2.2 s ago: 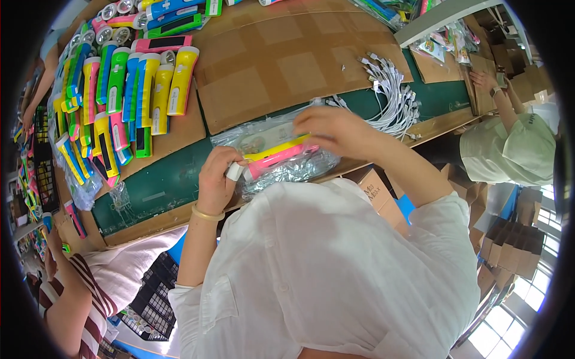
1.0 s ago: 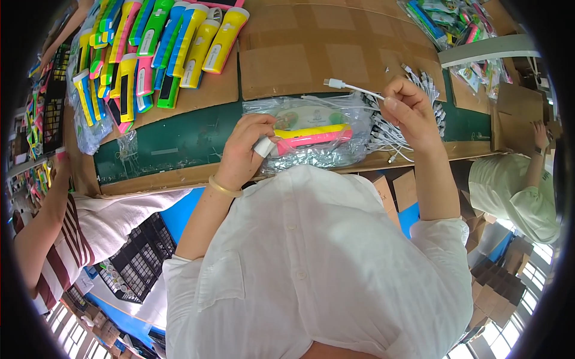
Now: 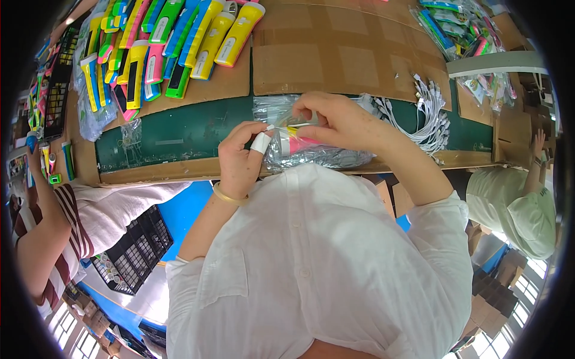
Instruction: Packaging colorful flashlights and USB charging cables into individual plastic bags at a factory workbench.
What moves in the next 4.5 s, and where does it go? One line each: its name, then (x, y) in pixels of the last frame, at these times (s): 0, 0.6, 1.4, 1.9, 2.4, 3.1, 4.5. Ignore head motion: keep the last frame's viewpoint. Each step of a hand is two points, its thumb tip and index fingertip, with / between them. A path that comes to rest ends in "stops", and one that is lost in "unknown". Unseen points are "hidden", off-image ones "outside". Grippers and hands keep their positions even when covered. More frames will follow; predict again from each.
yellow and pink flashlight: (304, 141) (316, 137) hidden hidden hidden hidden hidden
clear plastic bag: (289, 135) (307, 139) hidden hidden hidden hidden hidden
blue and pink flashlight: hidden hidden hidden hidden outside outside (339, 131)
clear plastic bag: hidden hidden hidden (298, 120) (304, 125) (333, 125) (329, 133)
left hand: (268, 135)/(266, 128) (257, 134)/(259, 129) (292, 111)/(291, 101) (265, 117)/(265, 109) (259, 131)/(275, 113) (286, 147)/(299, 141) (280, 135)/(282, 128)
right hand: (304, 132)/(305, 118) (337, 125)/(336, 118) (375, 62)/(374, 51) (307, 109)/(302, 103) (301, 123)/(300, 117) (358, 7)/outside (414, 140)/(413, 137)

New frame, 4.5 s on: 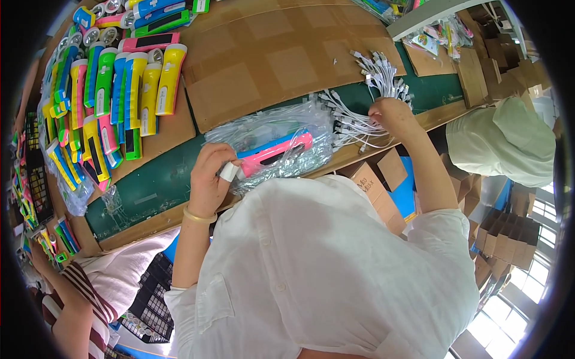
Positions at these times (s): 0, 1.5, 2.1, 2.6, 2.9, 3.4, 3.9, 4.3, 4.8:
blue and pink flashlight: (274, 151) (240, 172) (233, 183) (250, 167) (252, 167) (282, 113) outside hidden hidden
clear plastic bag: (280, 146) (252, 157) (247, 170) (263, 161) (260, 166) (277, 111) outside hidden hidden
white USB cable: (372, 120) (248, 152) (253, 158) (257, 162) (260, 164) hidden hidden hidden hidden
green flashlight: outside outside outside outside outside outside outside outside (215, 11)
left hand: (235, 164)/(233, 157) (225, 166)/(221, 161) (230, 171)/(230, 164) (216, 166)/(216, 163) (218, 171)/(218, 169) (208, 142)/(229, 145) (252, 141)/(246, 128) (255, 141)/(250, 129) (254, 143)/(252, 129)
right hand: (376, 118)/(374, 115) (256, 145)/(271, 139) (248, 166)/(248, 158) (293, 140)/(290, 132) (289, 145)/(289, 138) (325, 92)/(324, 92) outside outside outside

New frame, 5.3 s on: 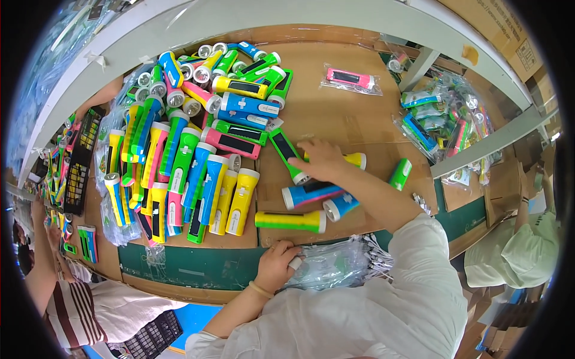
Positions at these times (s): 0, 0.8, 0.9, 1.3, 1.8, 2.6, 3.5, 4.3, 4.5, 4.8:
bagged pink flashlight: (350, 79) (443, 79) (459, 81) hidden hidden hidden hidden hidden hidden hidden
heap of colorful flashlights: (190, 144) (190, 144) (190, 144) (190, 144) (190, 144) (201, 153) (219, 145) (241, 151) (241, 153) (266, 159)
blue and pink flashlight: (313, 192) (322, 212) stops
blue and green flashlight: (400, 174) (404, 186) stops
left hand: (299, 259)/(299, 251) (301, 260)/(302, 253) (301, 258)/(302, 252) (305, 257)/(305, 249) (128, 178)/(113, 170) (128, 139)/(124, 133) (156, 125)/(156, 117) (190, 123)/(186, 111) (198, 119)/(194, 105) (223, 115)/(215, 103)
right hand: (293, 158)/(304, 141) (439, 83)/(439, 79) (451, 81)/(452, 77) (323, 130)/(323, 118) (252, 66)/(254, 58) (242, 58)/(255, 54) (270, 81)/(267, 67) (286, 107)/(279, 88) (291, 109)/(283, 90) (314, 107)/(303, 92)

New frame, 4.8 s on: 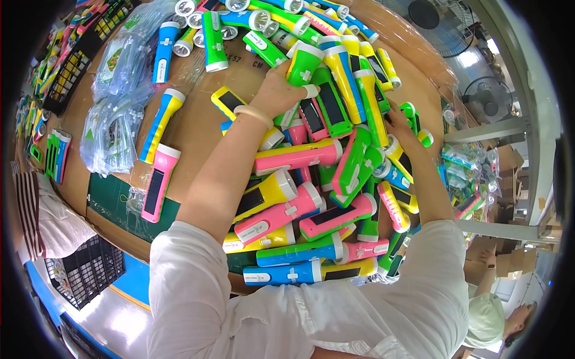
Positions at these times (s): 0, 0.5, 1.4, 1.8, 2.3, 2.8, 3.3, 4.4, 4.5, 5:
heap of colorful flashlights: (328, 157) (342, 193) (345, 232) (363, 228) (376, 221) (381, 262) stops
yellow and green flashlight: (349, 270) (349, 270) (349, 270) (349, 270) (349, 270) (347, 285) (356, 266) (408, 224) (413, 219) hidden
blue and pink flashlight: (364, 250) (364, 250) (364, 250) (364, 250) (364, 250) (369, 253) (382, 250) (402, 208) hidden hidden
left hand: (316, 91)/(302, 66) (333, 93)/(300, 55) (244, 260)/(253, 238) (262, 242)/(256, 226) (312, 181)/(310, 151) (320, 266)/(330, 235) (319, 255)/(341, 226) (342, 246)/(346, 240) (325, 263)/(330, 256) (321, 262)/(324, 257)
right hand: (381, 122)/(377, 101) (412, 184)/(413, 166) (304, 265)/(290, 247) (356, 234)/(348, 216) (402, 201)/(421, 170) (351, 276)/(349, 256) (361, 261)/(356, 243) (410, 195)/(433, 172) (402, 211)/(422, 197) (403, 199)/(412, 187)

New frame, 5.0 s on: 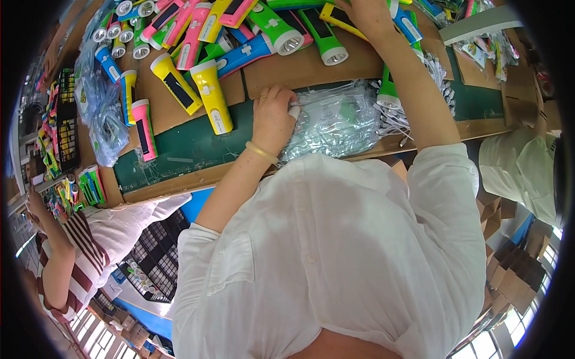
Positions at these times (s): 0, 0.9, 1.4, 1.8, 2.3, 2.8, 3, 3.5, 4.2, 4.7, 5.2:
green and blue flashlight: (389, 86) (389, 86) (389, 86) (389, 86) (391, 85) (306, 109) (295, 121) (324, 130) (322, 134) (322, 131) (312, 134)
clear plastic bag: hidden (306, 130) (298, 133) (308, 134) (333, 122) (329, 141) (323, 145) (323, 127) stops
white USB cable: hidden hidden hidden hidden hidden hidden hidden hidden (418, 104) (437, 56) (333, 105)
left hand: (295, 109)/(293, 101) (279, 123)/(279, 117) (267, 133)/(265, 124) (274, 136)/(276, 130) (293, 153)/(306, 150) (294, 154)/(300, 148) (288, 151)/(289, 145) (279, 141)/(278, 136) stops
right hand: (342, 2)/outside (309, 112)/(307, 107) (287, 127)/(276, 125) (305, 127)/(305, 121) (402, 89)/(381, 75) (305, 134)/(301, 94) (315, 134)/(300, 103) (362, 112)/(357, 103) (422, 111)/(421, 109) (452, 71)/(452, 72) (356, 96)/(364, 99)

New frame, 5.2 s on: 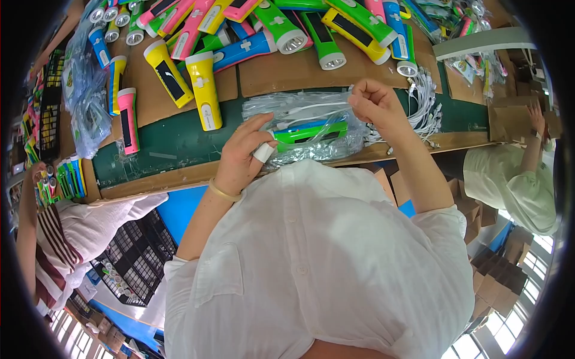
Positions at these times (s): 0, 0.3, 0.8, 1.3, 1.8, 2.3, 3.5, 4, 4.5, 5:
green and blue flashlight: (310, 134) (304, 134) (283, 145) (291, 144) (308, 132) (372, 17) hidden hidden hidden hidden
clear plastic bag: (314, 132) (304, 131) (274, 142) (280, 147) (301, 129) (375, 16) hidden hidden hidden hidden
white USB cable: (328, 108) (316, 116) hidden hidden hidden hidden hidden hidden hidden hidden
pink and green flashlight: (377, 11) (377, 11) (377, 11) (377, 11) (377, 11) (377, 11) (377, 11) (377, 11) (377, 11) (327, 41)
left hand: (272, 145)/(269, 138) (258, 139)/(253, 131) (259, 143)/(260, 133) (251, 147)/(247, 140) (246, 110)/(258, 114) (278, 122)/(272, 111) (266, 126)/(263, 118) (263, 129)/(260, 121) (256, 140)/(262, 132) (284, 149)/(290, 146)
right hand: (352, 100)/(359, 104) (343, 117)/(357, 117) (272, 143)/(272, 130) (297, 135)/(301, 129) (346, 119)/(347, 113) (419, 9)/(409, 6) (292, 119)/(285, 111) (287, 126)/(279, 121) (319, 91)/(316, 69) (357, 56)/(352, 29)

